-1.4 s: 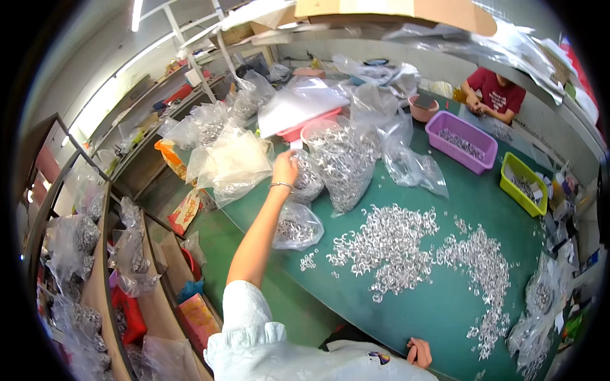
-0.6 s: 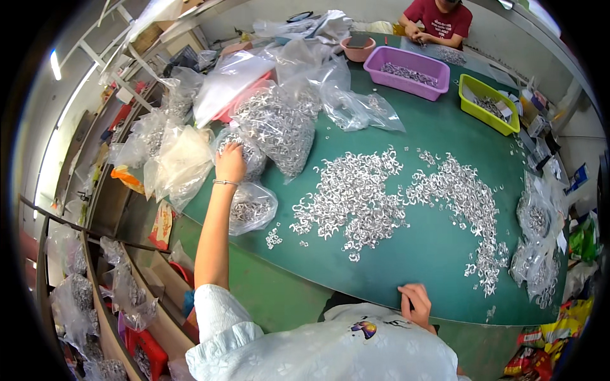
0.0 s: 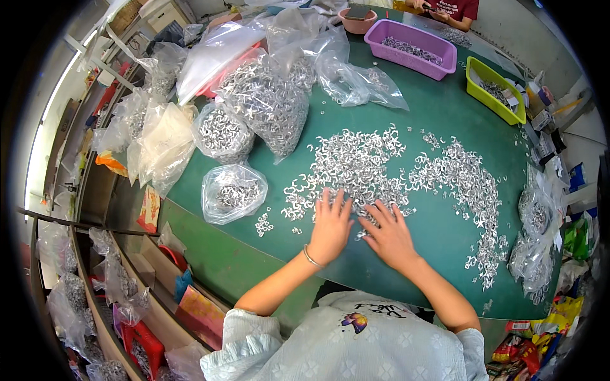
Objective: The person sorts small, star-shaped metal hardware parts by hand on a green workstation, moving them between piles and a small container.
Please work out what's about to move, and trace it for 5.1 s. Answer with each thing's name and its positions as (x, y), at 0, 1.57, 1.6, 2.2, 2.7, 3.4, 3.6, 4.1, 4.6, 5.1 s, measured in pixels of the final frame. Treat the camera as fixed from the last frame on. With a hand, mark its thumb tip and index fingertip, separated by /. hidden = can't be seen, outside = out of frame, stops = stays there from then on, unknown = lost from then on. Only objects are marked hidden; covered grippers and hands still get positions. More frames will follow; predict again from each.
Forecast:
pile of mixed silver metal parts: (465, 181) (465, 181) (465, 181) (465, 181) (450, 191) (462, 185) (464, 183) (451, 187) stops
left hand: (351, 222)/(351, 199) (342, 225)/(342, 217) (338, 221)/(338, 213) (391, 239)/(397, 230) (405, 224)/(411, 207) (398, 221)/(406, 200) (394, 230)/(404, 213) (396, 216)/(403, 204) stops
right hand: (365, 239)/(361, 219) (410, 244)/(409, 224) (413, 245)/(413, 226) (443, 244)/(438, 235) (445, 157)/(442, 147) (407, 240)/(411, 213) (425, 216)/(425, 205) (471, 153)/(468, 147) (473, 132)/(476, 123) (465, 114)/(465, 102)

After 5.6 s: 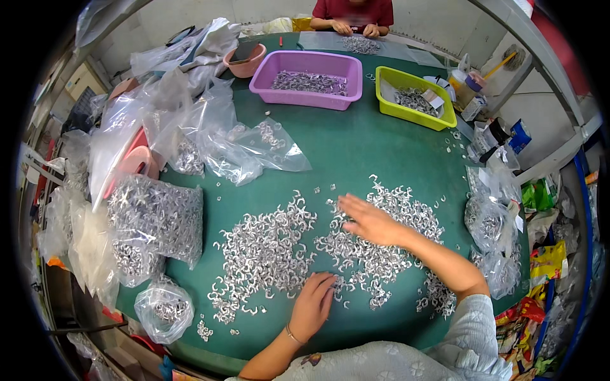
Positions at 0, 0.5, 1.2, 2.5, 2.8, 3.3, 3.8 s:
pile of mixed silver metal parts: (381, 246) (384, 244) (391, 241) (392, 244) (391, 230) (395, 234) (395, 234)
left hand: (332, 292)/(335, 278) (328, 284)/(333, 272) (341, 286)/(343, 264) (349, 325)/(362, 319) (338, 322)/(346, 312) (390, 287)/(403, 283) (407, 265)/(408, 251)
right hand: (344, 228)/(339, 205) (345, 236)/(342, 213) (350, 289)/(348, 271) (356, 335)/(354, 326) (398, 252)/(410, 232) (404, 295)/(403, 288) (489, 226)/(492, 223)

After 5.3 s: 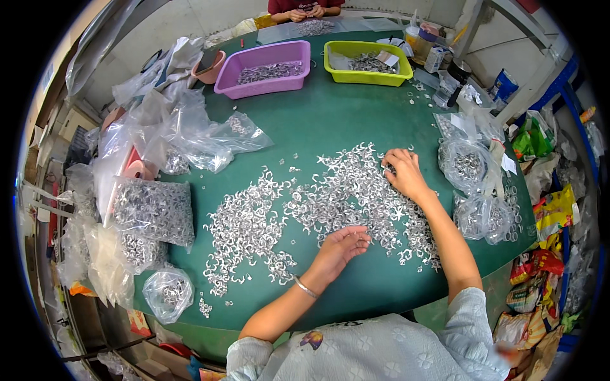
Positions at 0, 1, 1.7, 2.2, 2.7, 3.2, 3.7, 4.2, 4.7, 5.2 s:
handful of silver star-shaped metal parts: hidden (370, 262) (366, 267) (368, 268) (367, 271) (369, 266) (370, 272) stops
left hand: (359, 236)/(366, 230) (377, 249)/(386, 243) (376, 257)/(384, 247) (378, 264)/(386, 247) (376, 260)/(384, 247) (373, 252)/(383, 247) (376, 260)/(386, 254) (373, 259)/(384, 254) (377, 262)/(387, 253) (376, 266)/(386, 255)
right hand: (385, 173)/(385, 165) (400, 223)/(403, 214) (412, 218)/(414, 208) (392, 215)/(396, 206) (403, 213)/(408, 211) (376, 229)/(375, 218) (384, 217)/(384, 203) (394, 205)/(394, 195) (401, 204)/(404, 198) (399, 209)/(409, 201)

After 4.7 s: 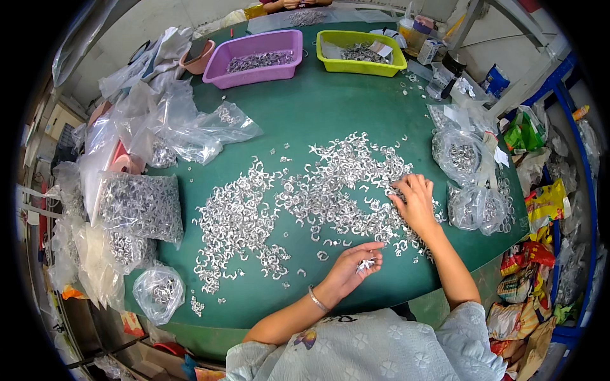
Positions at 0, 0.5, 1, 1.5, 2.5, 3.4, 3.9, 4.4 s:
handful of silver star-shaped metal parts: (365, 266) (364, 267) (363, 269) (358, 260) (367, 267) (355, 261) (354, 263) (331, 240)
left hand: (372, 254)/(381, 245) (371, 257)/(381, 247) (371, 259)/(380, 248) (360, 243)/(370, 238) (374, 256)/(385, 251) (359, 242)/(369, 237) (358, 243)/(369, 237) (331, 219)/(343, 223)
right hand: (394, 194)/(398, 189) (392, 199)/(402, 192) (403, 195)/(401, 190) (359, 193)/(356, 175) (353, 196)/(350, 188) (367, 169)/(370, 163) (434, 158)/(435, 148) (337, 165)/(336, 154)

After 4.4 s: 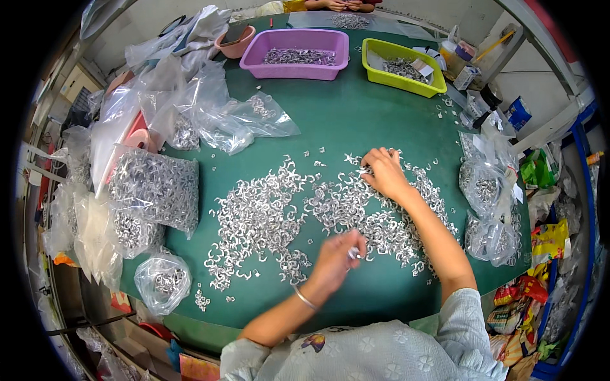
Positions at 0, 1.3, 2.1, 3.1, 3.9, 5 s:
handful of silver star-shaped metal parts: (354, 252) (326, 243) (306, 257) (318, 292) (310, 313) (330, 307)
pile of mixed silver metal parts: (376, 208) (393, 202) stops
left hand: (357, 231)/(367, 236) (318, 228)/(333, 226) (291, 243)/(306, 235) (314, 269)/(327, 277) (305, 291)/(315, 300) (331, 292)/(339, 279)
right hand: (365, 176)/(366, 166) (326, 206)/(319, 197) (301, 230)/(295, 216) (307, 182)/(304, 177) (302, 175)/(296, 174) (488, 234)/(491, 224)

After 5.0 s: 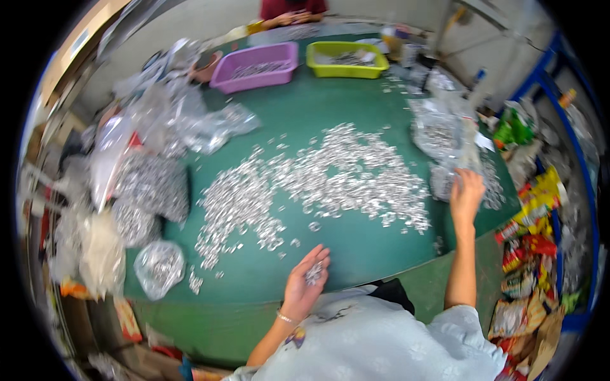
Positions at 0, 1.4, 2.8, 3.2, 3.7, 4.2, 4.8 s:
handful of silver star-shaped metal parts: (314, 273) (312, 274) (300, 280) (302, 280) (310, 263) (297, 260) (132, 192)
pile of mixed silver metal parts: (355, 176) (345, 175) (317, 178) stops
left hand: (310, 257)/(318, 246) (315, 250)/(324, 260) (300, 260)/(309, 255) (301, 260)/(311, 256) (310, 242)/(316, 236) (281, 243)/(300, 232) (115, 179)/(123, 174)
right hand: (456, 179)/(456, 169) (329, 246)/(328, 220) (345, 214)/(345, 209) (324, 220)/(323, 216) (338, 228)/(338, 227) (337, 233)/(334, 227) (335, 235)/(331, 232)

